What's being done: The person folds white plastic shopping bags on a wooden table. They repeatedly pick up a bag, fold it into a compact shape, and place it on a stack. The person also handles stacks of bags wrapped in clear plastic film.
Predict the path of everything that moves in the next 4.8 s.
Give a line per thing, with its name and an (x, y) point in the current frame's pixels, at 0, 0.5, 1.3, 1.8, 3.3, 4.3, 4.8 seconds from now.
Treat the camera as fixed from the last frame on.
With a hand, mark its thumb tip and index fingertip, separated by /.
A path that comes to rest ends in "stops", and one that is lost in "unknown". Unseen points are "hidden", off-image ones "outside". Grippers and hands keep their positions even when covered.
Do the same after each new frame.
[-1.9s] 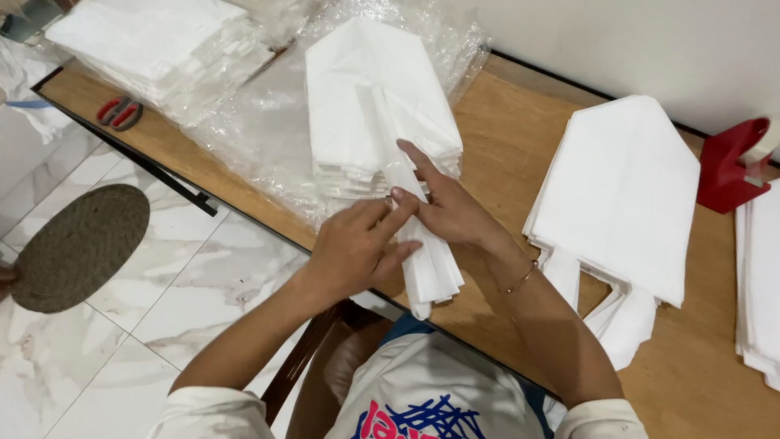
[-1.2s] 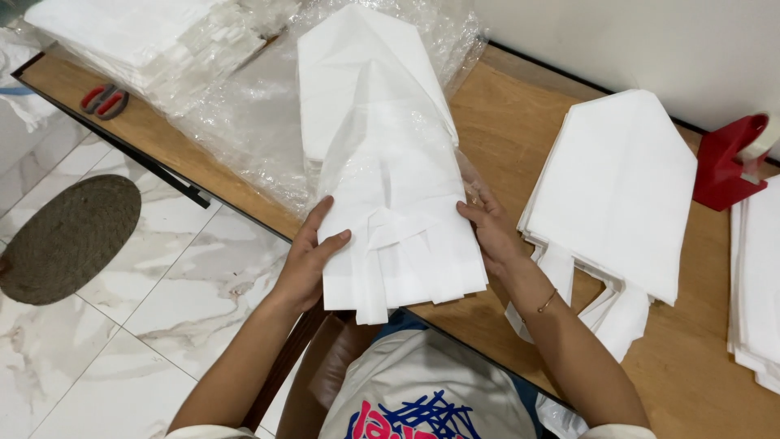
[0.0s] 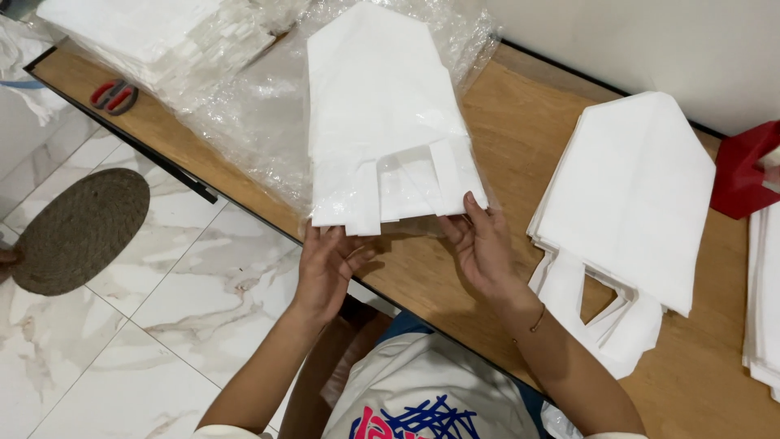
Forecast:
white shopping bag bundle: (388, 137) (379, 112) (379, 104) (381, 111) (381, 107) stops
left hand: (334, 225)/(334, 212) (345, 197)/(344, 198) (336, 193)/(351, 168) (365, 151)/(362, 148) (383, 235)/(399, 193) (377, 212)/(381, 199) (373, 228)/(377, 176)
right hand: (467, 187)/(465, 183) (438, 190)/(427, 193) (450, 183)/(453, 152) (422, 210)/(414, 198) (403, 210)/(407, 172) (421, 207)/(420, 168) (429, 201)/(417, 166)

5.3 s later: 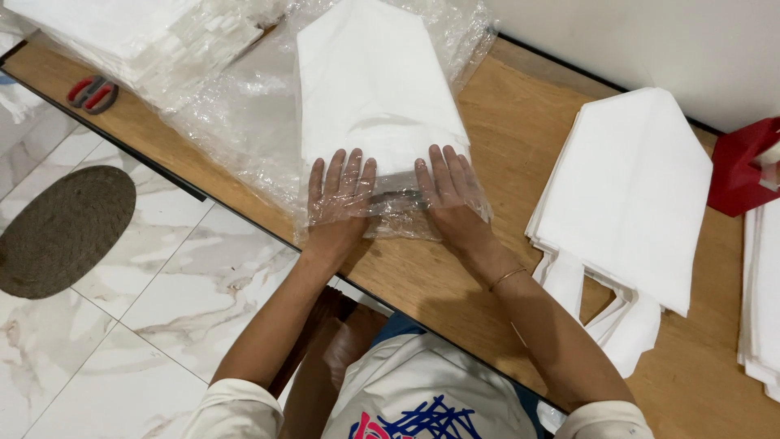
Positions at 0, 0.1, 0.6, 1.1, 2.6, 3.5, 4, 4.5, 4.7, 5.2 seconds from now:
left hand: (375, 215)/(370, 162) (374, 216)/(370, 162) (378, 202)/(367, 150) (382, 215)/(376, 159) (384, 191)/(373, 151) (373, 172)/(359, 138) (396, 216)/(389, 176) (418, 253)/(410, 213) (472, 288)/(472, 252) (588, 212)/(571, 187)
right hand: (426, 197)/(417, 163) (423, 197)/(410, 162) (440, 206)/(429, 170) (448, 209)/(423, 158) (392, 191)/(408, 145) (384, 199)/(387, 152) (392, 223)/(391, 172) (424, 299)/(415, 242) (548, 283)/(547, 242) (676, 256)/(693, 254)

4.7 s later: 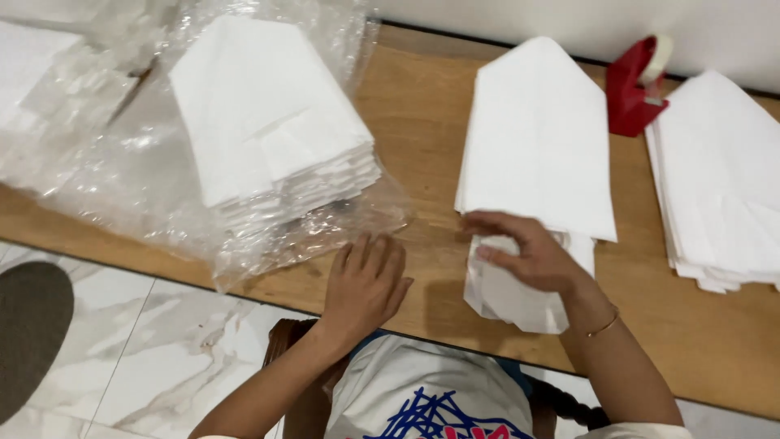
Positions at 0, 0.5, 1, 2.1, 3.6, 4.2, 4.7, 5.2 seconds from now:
white shopping bag bundle: (539, 146) (543, 145) (543, 147) (554, 138) (604, 136) (534, 157) (518, 171) (525, 168)
left hand: (412, 279)/(402, 245) (499, 173)/(480, 153) (494, 182)/(480, 169) (484, 205)/(491, 176) (584, 241)/(612, 246) (545, 210)/(582, 196) (527, 246)/(557, 233) (534, 245)/(550, 226)
right hand: (476, 254)/(465, 215) (593, 189)/(609, 182) (588, 198)/(608, 191) (647, 191)/(641, 179) (652, 202)/(663, 206) (608, 192)/(618, 186) (625, 199)/(652, 179) (614, 200)/(635, 178)

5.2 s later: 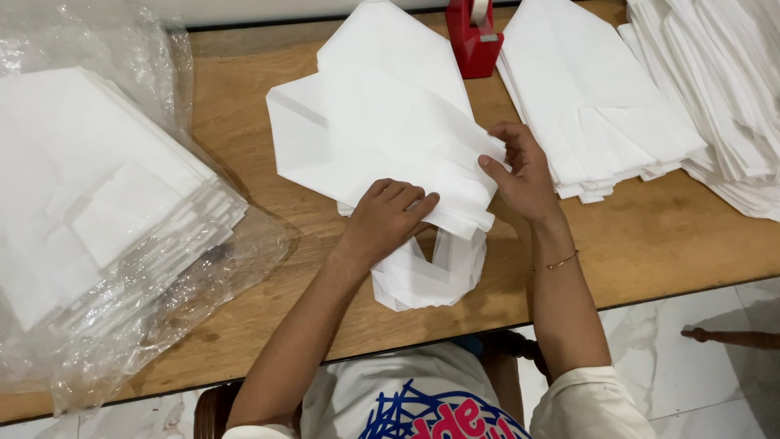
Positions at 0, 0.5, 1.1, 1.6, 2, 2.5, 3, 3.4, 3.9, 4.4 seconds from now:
white shopping bag bundle: (390, 149) (383, 132) (391, 127) (376, 149) (327, 163) (291, 233) (288, 326) (283, 367) (184, 337) (119, 337)
clear plastic packaging bag: (104, 215) (104, 215) (104, 215) (104, 215) (104, 215) (104, 215) (102, 204) (93, 194) (90, 206) (94, 214)
left hand: (427, 222)/(434, 199) (453, 180)/(465, 136) (444, 159)/(427, 140) (377, 145)/(356, 132) (361, 165)/(327, 155) (226, 197)/(181, 187) (98, 314)/(93, 311) outside (31, 279)/(52, 287) (186, 377)/(151, 337)
right hand: (478, 157)/(489, 129) (476, 174)/(478, 163) (485, 158)/(485, 149) (503, 159)/(507, 137) (412, 183)/(407, 174) (380, 235)/(370, 225) (392, 321)/(375, 300) (375, 366)/(350, 338) (221, 330)/(188, 290) (147, 334)/(117, 265)

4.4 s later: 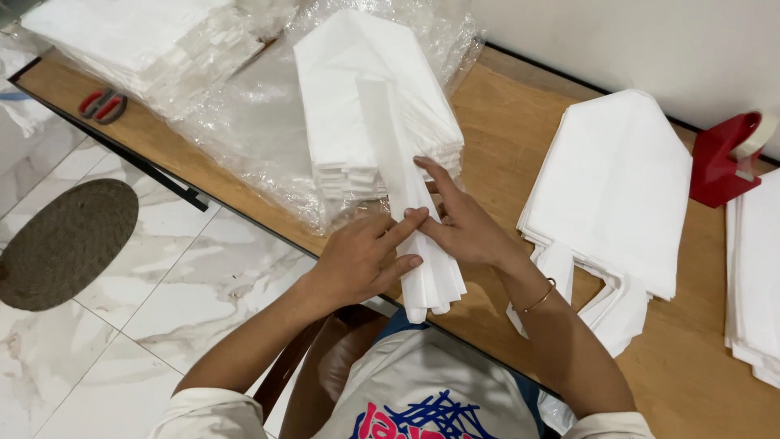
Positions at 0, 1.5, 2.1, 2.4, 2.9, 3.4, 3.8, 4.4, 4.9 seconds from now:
white shopping bag bundle: (405, 201) (390, 144) (382, 143) (375, 106) (369, 91) stops
left hand: (421, 254)/(420, 214) (355, 249)/(334, 221) (402, 275)/(394, 249) (392, 231)/(388, 200) (392, 206)/(370, 176) (394, 216)/(382, 177) (488, 315)/(506, 271) (570, 205)/(540, 167) (577, 236)/(561, 191)
right hand: (409, 212)/(414, 160) (463, 197)/(488, 188) (419, 257)/(418, 237) (399, 219)/(406, 203) (395, 204)/(392, 176) (397, 212)/(402, 163) (526, 260)/(531, 237) (659, 248)/(686, 247) (659, 254)/(684, 249)

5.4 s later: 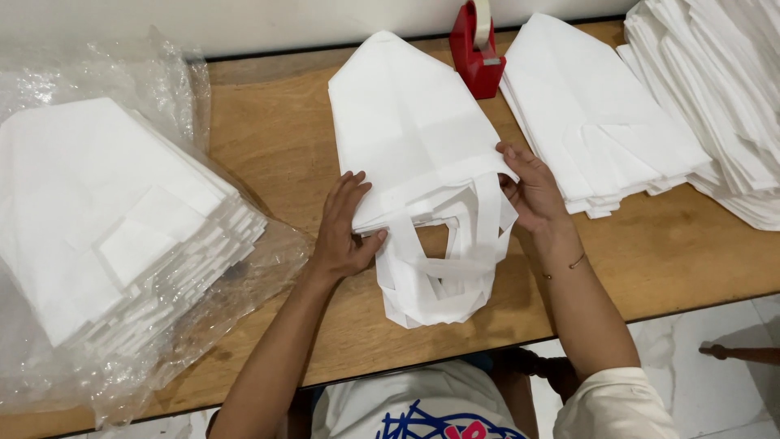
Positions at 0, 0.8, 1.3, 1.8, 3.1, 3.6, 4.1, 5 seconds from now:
white shopping bag bundle: (414, 137) (404, 132) (403, 132) (414, 125) (402, 165) (402, 172) (391, 152) (412, 155)
left hand: (386, 228)/(371, 185) (370, 211)/(370, 199) (376, 220)/(371, 199) (393, 198)/(389, 194) (421, 220)/(441, 206) (427, 234)/(438, 221) (469, 215)/(472, 156) (437, 167)/(427, 141)
right hand: (507, 151)/(500, 147) (461, 219)/(471, 174) (480, 188)/(484, 182) (492, 183)/(500, 186) (501, 147)/(515, 141) (496, 168)/(513, 136) (487, 185)/(481, 160) (506, 178)/(506, 161)

